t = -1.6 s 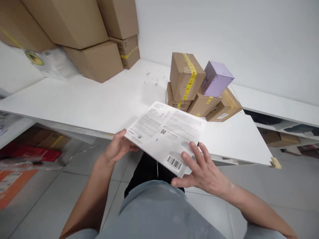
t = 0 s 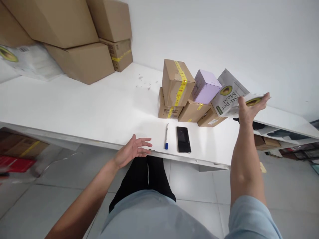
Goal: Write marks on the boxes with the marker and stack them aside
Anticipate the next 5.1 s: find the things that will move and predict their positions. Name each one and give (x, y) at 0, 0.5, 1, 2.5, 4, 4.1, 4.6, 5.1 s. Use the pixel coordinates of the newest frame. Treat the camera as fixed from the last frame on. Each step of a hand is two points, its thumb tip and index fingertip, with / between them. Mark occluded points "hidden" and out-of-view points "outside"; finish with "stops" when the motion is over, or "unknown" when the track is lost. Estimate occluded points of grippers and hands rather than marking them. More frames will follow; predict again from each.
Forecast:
white Super Meal avocado box: (237, 97) (234, 93) (205, 106) stops
long cardboard box with yellow tape: (177, 82) (177, 82) (172, 81) (143, 139) (138, 138) (140, 142) (138, 141) (137, 144)
left hand: (137, 133)/(151, 140) (158, 116)/(161, 115) unknown
right hand: (239, 99)/(268, 95) (229, 97)/(260, 90) (173, 94)/(182, 82) (164, 135)/(170, 122) (171, 140)/(169, 140) (172, 140)/(168, 136) (159, 146)/(165, 137) (158, 152)/(158, 139)

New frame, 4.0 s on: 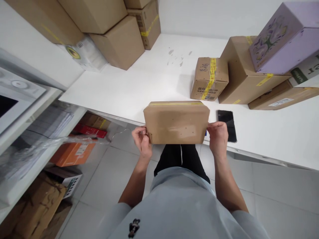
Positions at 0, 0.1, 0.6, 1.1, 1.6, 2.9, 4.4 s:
long cardboard box with yellow tape: (177, 122) (180, 126) (178, 125) (177, 128) (163, 121) (166, 119) (167, 112)
white marker with blue cap: (205, 120) (205, 120) (205, 120) (205, 120) (205, 120) (205, 120) (198, 126)
left hand: (146, 137)/(144, 129) (143, 137)/(143, 129) (144, 132)/(145, 128) (156, 133)/(146, 128) (169, 143)/(165, 135) (143, 129)/(140, 131) (179, 125)/(178, 125)
right hand: (217, 126)/(211, 125) (218, 127)/(211, 120) (202, 132)/(208, 122) (200, 138)/(200, 125) (193, 133)/(196, 128) (191, 136)/(196, 128) (192, 120)/(194, 114)

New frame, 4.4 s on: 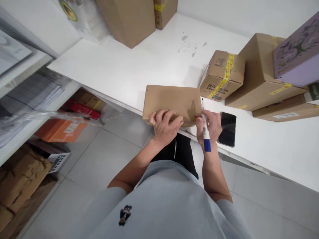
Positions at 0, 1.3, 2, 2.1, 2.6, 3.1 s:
white marker with blue cap: (205, 125) (228, 129) (241, 132) (241, 131) (200, 120) (197, 125)
left hand: (181, 121)/(181, 120) (190, 120)/(193, 119) (189, 120)/(193, 119) (189, 120)/(193, 119) (189, 117)/(194, 115) (189, 116)/(194, 113)
right hand: (198, 118)/(201, 112) (206, 117)/(205, 117) (220, 117)/(215, 117) (221, 115)/(218, 113) (204, 116)/(200, 106) (216, 133)/(235, 125)

